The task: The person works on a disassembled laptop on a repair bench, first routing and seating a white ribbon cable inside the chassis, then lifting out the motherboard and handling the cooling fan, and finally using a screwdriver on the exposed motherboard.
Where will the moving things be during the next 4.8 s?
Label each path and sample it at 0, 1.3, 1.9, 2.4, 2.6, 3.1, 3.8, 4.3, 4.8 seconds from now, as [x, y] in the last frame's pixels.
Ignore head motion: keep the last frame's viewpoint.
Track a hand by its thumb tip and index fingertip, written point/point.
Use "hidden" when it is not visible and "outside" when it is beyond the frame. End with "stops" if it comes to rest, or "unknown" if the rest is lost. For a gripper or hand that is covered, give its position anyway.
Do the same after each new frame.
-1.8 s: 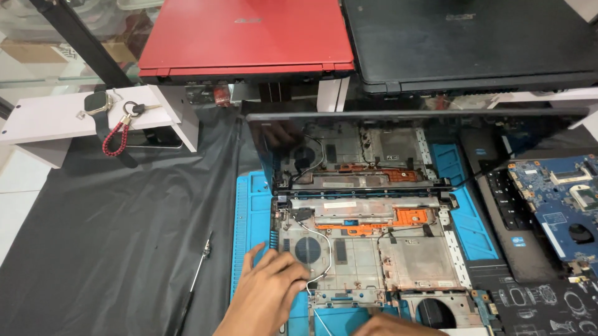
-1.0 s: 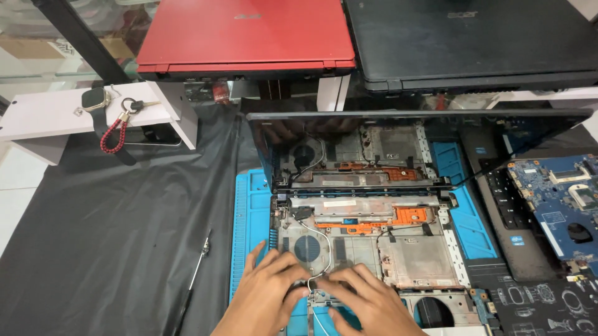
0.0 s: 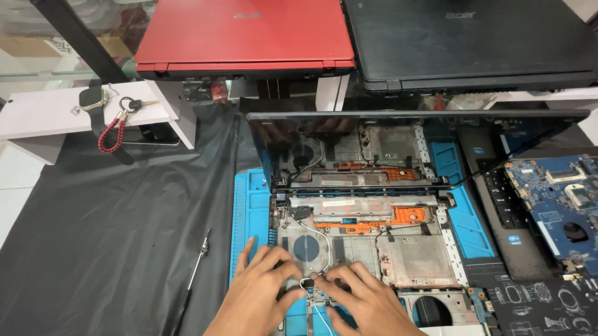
small black tape piece: hidden hidden hidden [298, 279] [299, 272] [250, 242] [246, 225] stops
left hand: [298, 297]/[299, 277] [294, 287]/[301, 279] [290, 290]/[295, 284] [288, 284]/[290, 280] [288, 276]/[288, 272] [245, 248]/[241, 243] [295, 294]/[298, 281] [289, 292]/[294, 288] [296, 289]/[298, 286]
right hand: [331, 308]/[320, 283] [333, 310]/[317, 283] [334, 312]/[315, 282] [332, 313]/[316, 282] [334, 313]/[310, 281] [333, 311]/[311, 284] [332, 310]/[321, 274] [333, 312]/[317, 281] [340, 333]/[325, 319]

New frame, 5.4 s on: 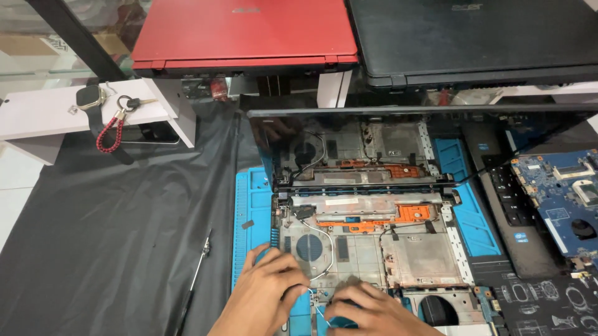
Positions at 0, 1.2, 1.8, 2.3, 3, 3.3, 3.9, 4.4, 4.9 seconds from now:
left hand: [302, 292]/[303, 289] [304, 292]/[304, 291] [294, 304]/[310, 297] [298, 299]/[306, 301] [300, 302]/[305, 294] [296, 308]/[301, 300] [319, 324]/[302, 317] [315, 322]/[302, 322] [313, 323]/[301, 323]
right hand: outside [332, 332]/[344, 331] [333, 327]/[343, 326] [336, 322]/[338, 317] [337, 318]/[338, 313] [333, 328]/[343, 319] [334, 319]/[340, 317] stops

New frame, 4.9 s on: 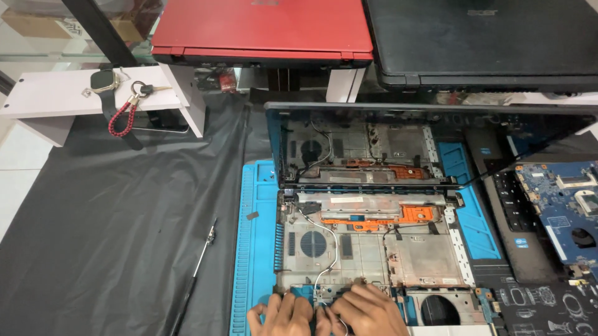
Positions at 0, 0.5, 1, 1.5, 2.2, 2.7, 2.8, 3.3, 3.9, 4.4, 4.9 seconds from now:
left hand: [315, 316]/[303, 316] [316, 317]/[304, 315] [319, 317]/[304, 317] [315, 315]/[303, 315] [312, 315]/[303, 318] [333, 300]/[315, 275] [331, 299]/[316, 275] [322, 297]/[316, 278] stops
right hand: [335, 314]/[340, 311] [338, 323]/[347, 320] [339, 318]/[332, 307] [340, 325]/[331, 304] [350, 321]/[344, 312] [351, 320]/[345, 313] [353, 320]/[346, 313] [347, 293]/[339, 262] [346, 293]/[337, 273] [346, 296]/[333, 276] [347, 293]/[339, 267]

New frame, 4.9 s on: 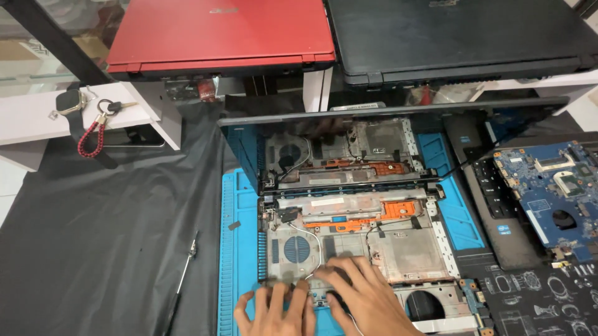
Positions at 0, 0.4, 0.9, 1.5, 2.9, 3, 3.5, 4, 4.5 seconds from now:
left hand: [306, 303]/[301, 280] [305, 306]/[301, 283] [301, 306]/[301, 283] [304, 307]/[303, 286] [298, 309]/[305, 289] [293, 307]/[305, 292] [294, 291]/[299, 289] [303, 283]/[313, 244] [305, 279]/[317, 244]
right hand: [331, 298]/[321, 272] [330, 296]/[320, 269] [332, 299]/[318, 281] [333, 301]/[317, 281] [333, 297]/[328, 278] [335, 295]/[329, 269] [332, 291]/[325, 265] [331, 294]/[325, 261] [333, 293]/[327, 260]

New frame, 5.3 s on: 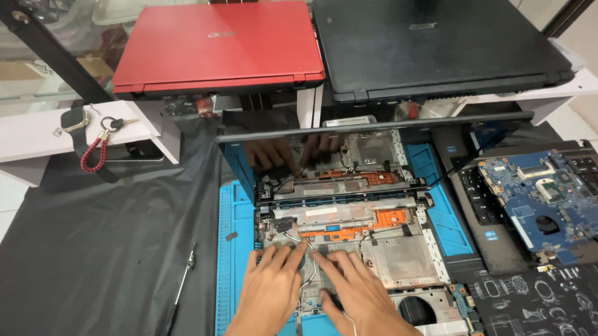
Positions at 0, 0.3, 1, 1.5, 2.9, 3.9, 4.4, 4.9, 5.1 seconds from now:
thin white cable: [310, 277] [310, 277] [309, 277] [303, 282] [307, 281] [303, 283] [299, 286] stops
left hand: [295, 275]/[299, 241] [293, 276]/[299, 241] [300, 286]/[308, 266] [291, 277]/[299, 253] [303, 269]/[296, 240] [297, 269]/[291, 240] stops
right hand: [324, 297]/[317, 251] [323, 293]/[315, 249] [323, 288]/[311, 245] [322, 287]/[311, 246] [324, 287]/[315, 248] [340, 278]/[372, 292] outside [320, 329]/[333, 323] [322, 328]/[333, 322]

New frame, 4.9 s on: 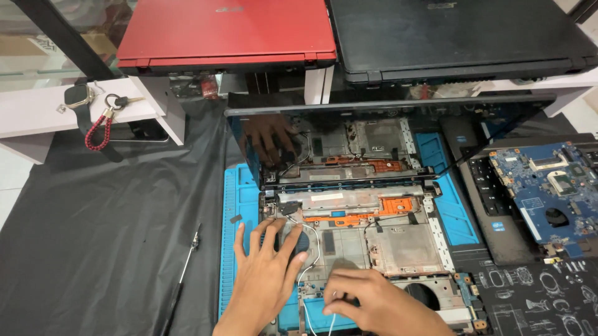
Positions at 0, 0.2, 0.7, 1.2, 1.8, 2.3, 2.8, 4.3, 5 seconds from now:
left hand: [302, 255]/[297, 227] [302, 254]/[298, 228] [302, 254]/[297, 228] [302, 255]/[298, 229] [302, 257]/[297, 229] [301, 257]/[297, 229] [301, 257]/[297, 229] [290, 258]/[295, 248] [301, 282]/[300, 276]
right hand: [326, 313]/[339, 309] [327, 312]/[338, 308] [331, 330]/[337, 327] [322, 330]/[330, 328] outside/[322, 323] outside/[298, 316] outside/[306, 304] outside/[313, 326] outside/[312, 330]

